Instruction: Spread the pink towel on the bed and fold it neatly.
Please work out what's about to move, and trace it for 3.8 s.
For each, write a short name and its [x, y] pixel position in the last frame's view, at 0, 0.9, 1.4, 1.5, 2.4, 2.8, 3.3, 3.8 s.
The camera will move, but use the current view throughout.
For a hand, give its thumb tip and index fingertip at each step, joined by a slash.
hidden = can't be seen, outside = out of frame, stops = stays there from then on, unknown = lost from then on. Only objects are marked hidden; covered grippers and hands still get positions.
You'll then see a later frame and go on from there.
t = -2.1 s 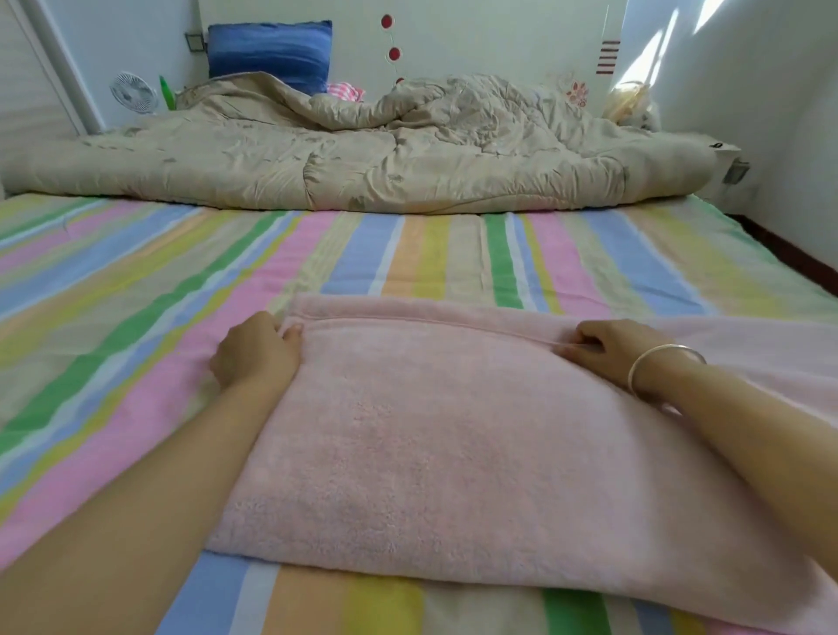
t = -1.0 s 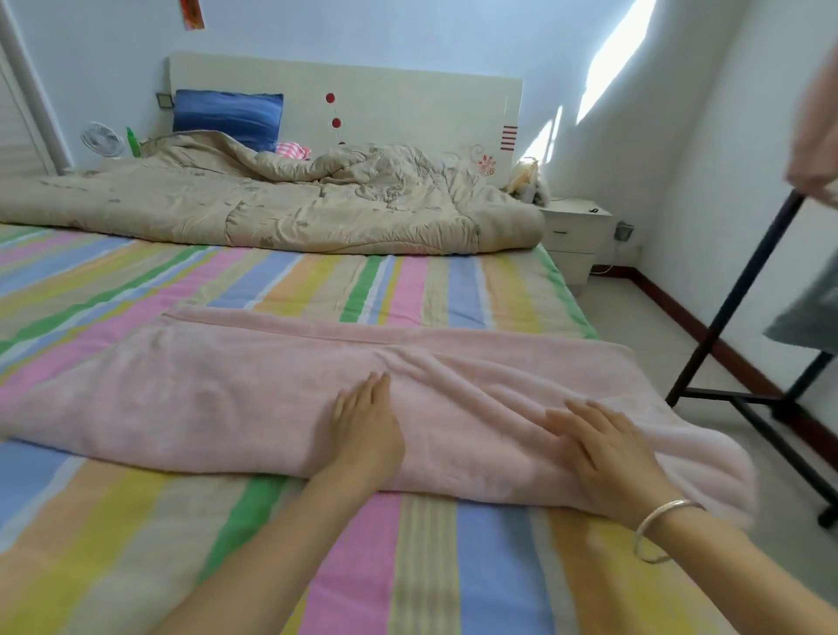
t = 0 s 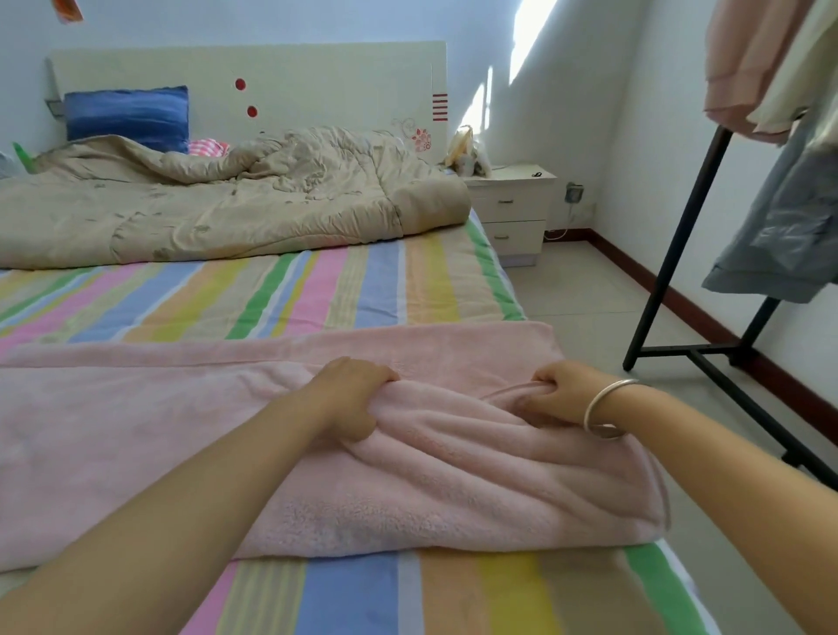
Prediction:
pink fleece towel: [281, 445] [339, 443] [328, 439] [328, 440] [136, 446] [117, 454] [116, 444] [125, 445]
left hand: [372, 415]/[400, 378] [315, 382]/[334, 367] [519, 413]/[496, 367] [535, 431]/[504, 381] [182, 374]/[230, 384] [182, 379]/[201, 415] [210, 381]/[221, 354] outside/[3, 425]
right hand: [522, 402]/[535, 407] [560, 365]/[575, 388] [579, 402]/[611, 423] [574, 416]/[610, 440] [230, 373]/[258, 330] [169, 428]/[185, 425] [187, 379]/[233, 339] [69, 464]/[181, 412]

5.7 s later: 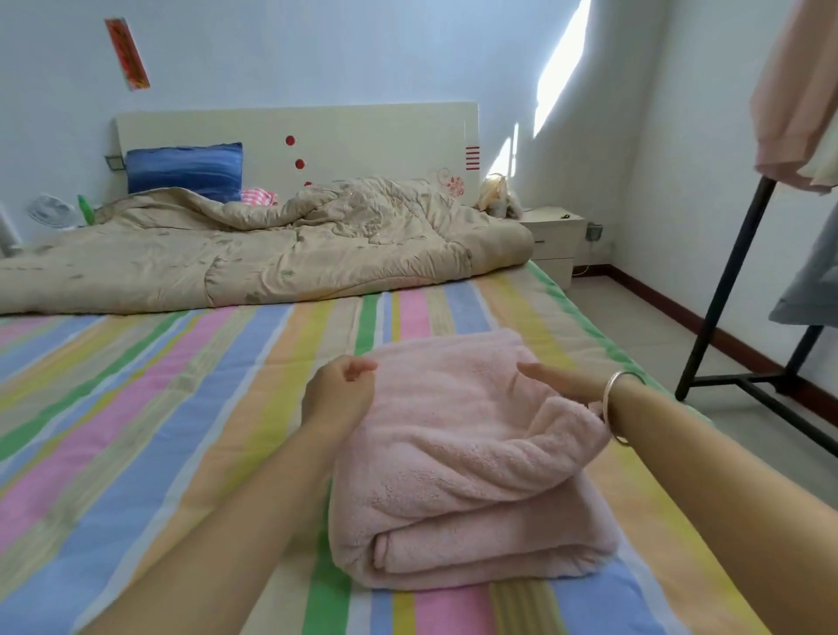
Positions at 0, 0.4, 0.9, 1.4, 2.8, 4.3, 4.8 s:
pink fleece towel: [465, 452] [458, 454] [476, 459] [470, 453] [422, 532] hidden hidden
left hand: [369, 368]/[379, 368] [380, 395]/[367, 391] [418, 399]/[371, 391] [413, 411]/[379, 398] [401, 568]/[355, 504] unknown
right hand: [516, 360]/[528, 385] [493, 353]/[513, 360] [535, 399]/[533, 411] [543, 409]/[545, 409] [486, 491]/[494, 447] unknown

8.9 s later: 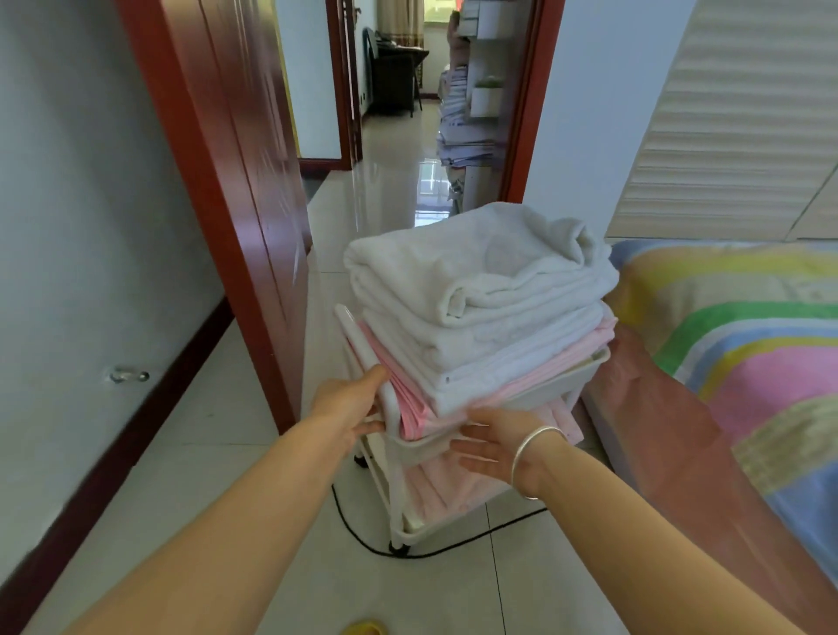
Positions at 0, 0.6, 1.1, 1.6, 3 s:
white rolling cart with stacked linens: [471, 386] [315, 480] [81, 560] [18, 522] [5, 458]
left hand: [388, 373]/[387, 384] [184, 526]/[199, 532] outside outside outside
right hand: [462, 413]/[459, 418] [293, 510]/[302, 519] [83, 582]/[102, 585] [116, 482]/[115, 488] [84, 411]/[131, 393]

